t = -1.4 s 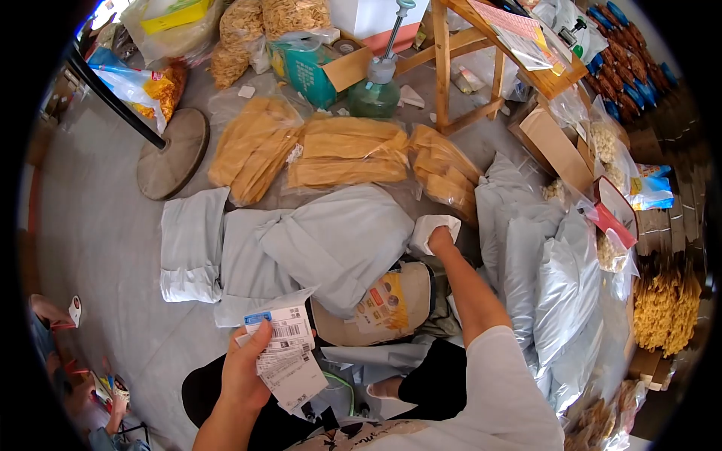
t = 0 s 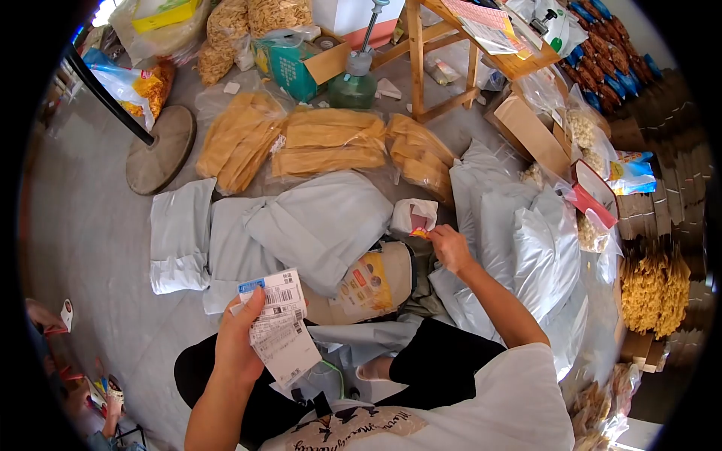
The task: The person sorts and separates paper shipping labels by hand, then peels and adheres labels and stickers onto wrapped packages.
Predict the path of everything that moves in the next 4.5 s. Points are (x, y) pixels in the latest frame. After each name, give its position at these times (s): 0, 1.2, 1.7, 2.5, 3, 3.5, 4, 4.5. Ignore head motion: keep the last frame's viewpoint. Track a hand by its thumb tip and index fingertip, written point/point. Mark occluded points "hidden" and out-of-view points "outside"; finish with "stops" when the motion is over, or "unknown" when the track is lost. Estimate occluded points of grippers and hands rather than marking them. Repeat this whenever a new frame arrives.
strip of white shipping labels: (279, 325) (280, 311) (278, 310) (283, 311) (286, 314) (283, 318) stops
right hand: (435, 241)/(430, 236) (416, 224)/(422, 218) (418, 216)/(433, 206) (414, 226)/(424, 213) (416, 233)/(417, 220) (418, 241)/(416, 234) (428, 219)/(427, 211) (389, 266)/(381, 260)

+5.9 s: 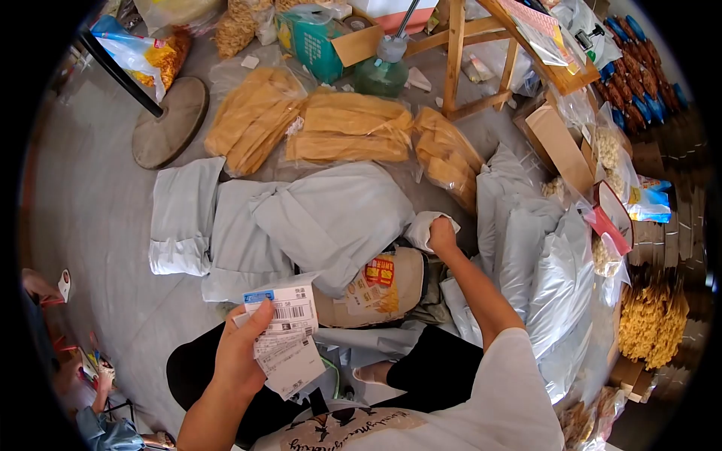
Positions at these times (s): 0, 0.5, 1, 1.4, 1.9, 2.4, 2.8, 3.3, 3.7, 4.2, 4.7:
strip of white shipping labels: (285, 336) (286, 336) (287, 338) (291, 351) (290, 358) (287, 357) (295, 356) (319, 383) (323, 405) (314, 403) (319, 400)
white shipping label with blue corner: hidden hidden hidden hidden hidden hidden hidden (311, 418) (305, 425) (299, 434) (310, 431)
red and yellow sticker: hidden hidden hidden (460, 227) (383, 277) (387, 279) (383, 271) (380, 286) stops
left hand: (262, 301)/(287, 301) (264, 300)/(288, 300) (264, 302)/(290, 302) (267, 310)/(295, 309) (265, 318)/(290, 315) (276, 322)/(288, 318) (296, 339)/(303, 331) (331, 389)/(334, 380) (330, 402)/(336, 397) stops
right hand: (433, 231)/(432, 228) (437, 230)/(436, 228) (439, 230)/(437, 225) (480, 231)/(481, 233) (397, 276)/(399, 280) (404, 282)/(406, 282) (400, 276)/(402, 273) (343, 412)/(338, 400) (340, 412)/(335, 404) (335, 417)/(332, 413) (338, 416)/(329, 411)

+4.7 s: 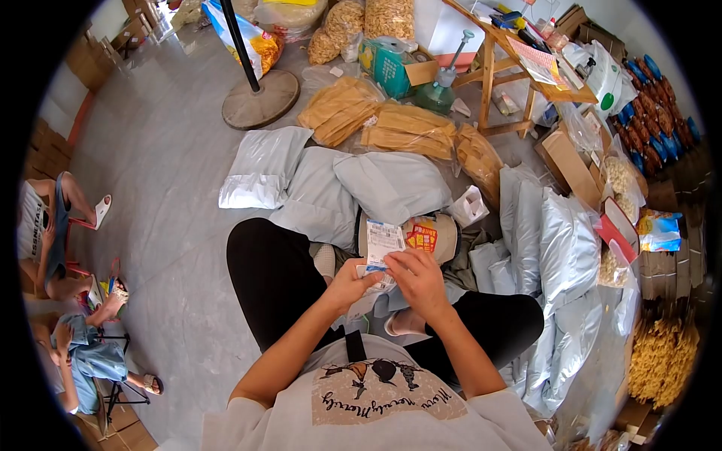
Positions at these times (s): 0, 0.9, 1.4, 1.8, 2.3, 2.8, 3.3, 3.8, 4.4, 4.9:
strip of white shipping labels: (380, 259) (387, 262) (379, 281) (373, 271) (379, 269) (377, 266) (389, 212) (383, 206) (382, 243) (354, 258)
white shipping label with blue corner: (384, 242) (395, 237) (422, 212) (430, 143) (442, 150) (411, 170) stops
left hand: (383, 275)/(389, 270) (380, 279)/(387, 263) (382, 264)/(385, 265) (364, 248)/(373, 251) (374, 249)/(379, 252) (372, 247)/(377, 250) (381, 201)/(384, 206) (368, 182)/(382, 185) (380, 234)/(390, 232) (358, 213)/(364, 219)
right hand: (394, 274)/(391, 259) (405, 288)/(395, 270) (442, 199)/(437, 203) (448, 146)/(444, 144) (452, 155)/(444, 153) (402, 190)/(399, 180) (398, 178)/(409, 168) (389, 205)/(387, 191) (403, 191)/(403, 190) (366, 223)/(365, 209)

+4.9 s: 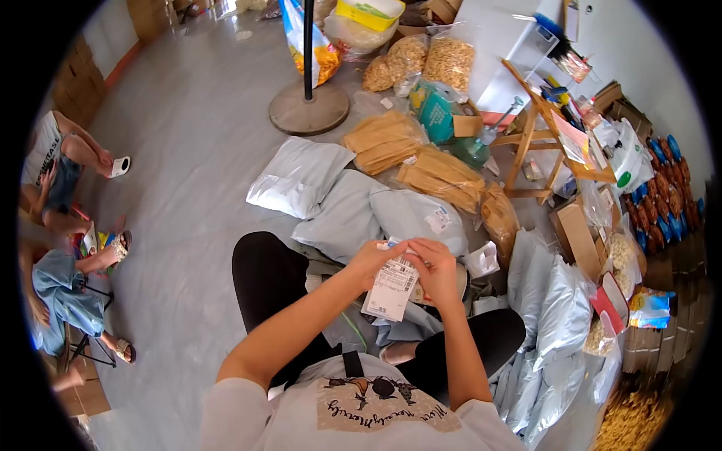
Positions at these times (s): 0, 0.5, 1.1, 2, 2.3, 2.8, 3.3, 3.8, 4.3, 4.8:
strip of white shipping labels: (391, 284) (348, 245) (343, 227) (334, 213) (313, 211) (306, 188) (314, 191) (325, 202) (339, 201) (346, 219)
plump gray mailer package: (420, 221) (420, 221) (423, 223) (433, 232) stops
white shipping label with blue corner: hidden hidden (346, 224) (348, 208) (369, 206) (403, 174) (358, 201) (357, 197) (357, 201) (356, 204)
white shipping label with blue corner: hidden hidden hidden hidden hidden hidden hidden hidden (353, 179) (375, 185)
left hand: (404, 245)/(406, 252) (363, 219)/(366, 218) (349, 214)/(350, 212) (347, 204)/(348, 204) (321, 206)/(323, 207) (310, 176)/(313, 177) (319, 180)/(318, 180) (336, 183)/(336, 191) (354, 195)/(356, 196) (357, 220)/(355, 221)
right hand: (410, 256)/(412, 243) (371, 217)/(369, 211) (379, 230)/(385, 223) (371, 196)/(368, 198) (386, 198)/(381, 200) (407, 179)/(406, 177) (350, 215)/(353, 204) (355, 203)/(357, 196) (367, 177)/(362, 180) (395, 180)/(389, 183)

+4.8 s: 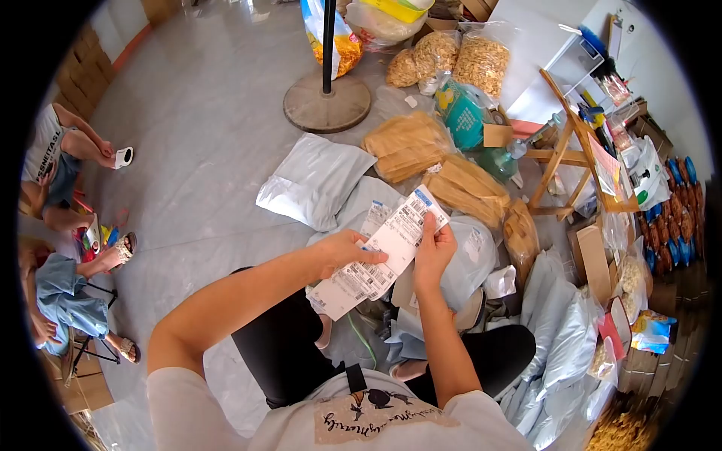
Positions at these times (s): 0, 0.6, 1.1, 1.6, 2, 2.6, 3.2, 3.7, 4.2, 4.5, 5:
strip of white shipping labels: (372, 257) (349, 283) (309, 256) (298, 232) (301, 211) (322, 213) (357, 249) (392, 301) (375, 325) (380, 324) (377, 338)
white shipping label with blue corner: (407, 221) (369, 250) (349, 215) (322, 117) (308, 168) (315, 171) stops
red and yellow sticker: hidden hidden hidden hidden hidden hidden (448, 320) (429, 304) (423, 305) (432, 305) (425, 313)
left hand: (385, 263)/(382, 258) (377, 256)/(379, 255) (319, 244)/(326, 241) (309, 227)/(315, 228) (312, 198)/(316, 200) (334, 205)/(337, 205) (372, 231)/(369, 229) (394, 282)/(393, 281) (379, 312)/(374, 300) (381, 313)/(381, 292) (398, 307)/(399, 310)
right hand: (430, 217)/(422, 216) (382, 261)/(382, 248) (363, 201)/(357, 204) (320, 134)/(318, 128) (307, 172)/(308, 154) (354, 184)/(353, 176) (431, 308)/(437, 303) (430, 310)/(446, 314) (424, 306)/(429, 311) (439, 312)/(442, 310) (438, 312)/(432, 305)

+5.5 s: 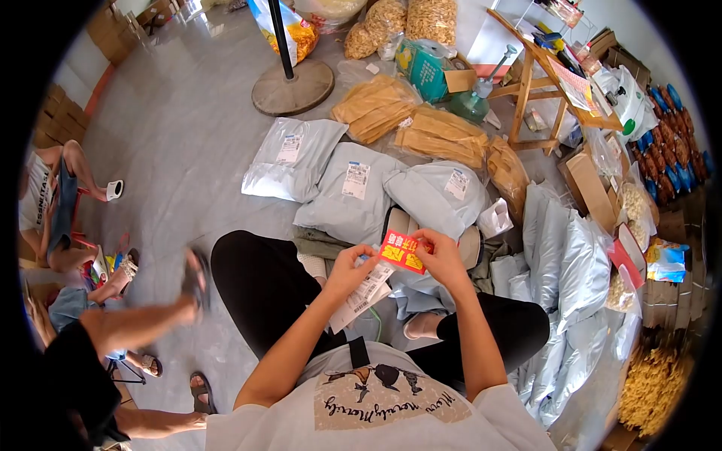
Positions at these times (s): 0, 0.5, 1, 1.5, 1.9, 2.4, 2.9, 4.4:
strip of white shipping labels: (362, 293) (367, 297) (370, 295) (358, 282) (370, 281) (379, 278) (375, 288) (370, 285)
red and yellow sticker: (404, 251) (387, 258) (391, 257) (447, 198) (431, 193) stops
red and yellow sticker: hidden (428, 249) (428, 249) (428, 249) (428, 249) (428, 249) (428, 249) (402, 235)
pale pink sticker backing paper: hidden hidden hidden (374, 240) (377, 244) (387, 241) (389, 252) (417, 241)
left hand: (377, 259)/(378, 260) (378, 259)/(378, 258) (378, 257)/(378, 253) (359, 250)/(361, 252) (372, 254)/(373, 254) (381, 251)/(381, 253) (376, 260)/(378, 257) (376, 254)/(375, 253)
right hand: (418, 248)/(416, 239) (387, 260)/(388, 254) (388, 257)/(390, 256) (461, 204)/(457, 206) (429, 208)/(431, 201) (424, 210)/(429, 191) (388, 253)/(383, 248) (403, 245)/(406, 244)

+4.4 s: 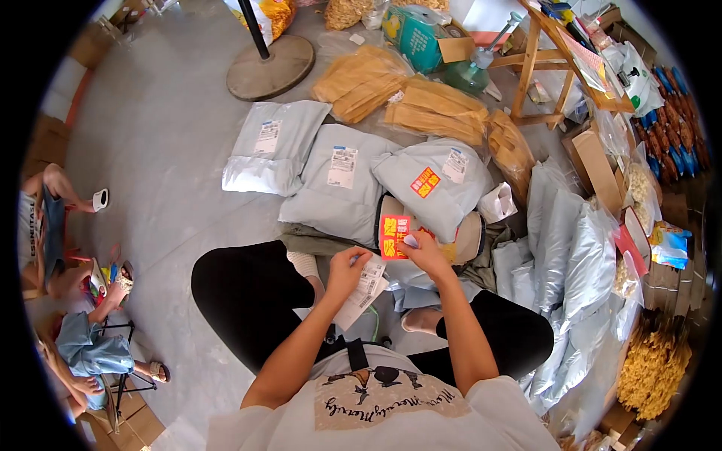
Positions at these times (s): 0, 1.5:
strip of white shipping labels: (362, 291) (346, 297)
red and yellow sticker: (395, 237) (351, 258)
pale pink sticker backing paper: (412, 240) (364, 259)
left hand: (367, 257)/(366, 255) (351, 259)/(352, 253)
right hand: (397, 245)/(400, 243) (356, 261)/(359, 251)

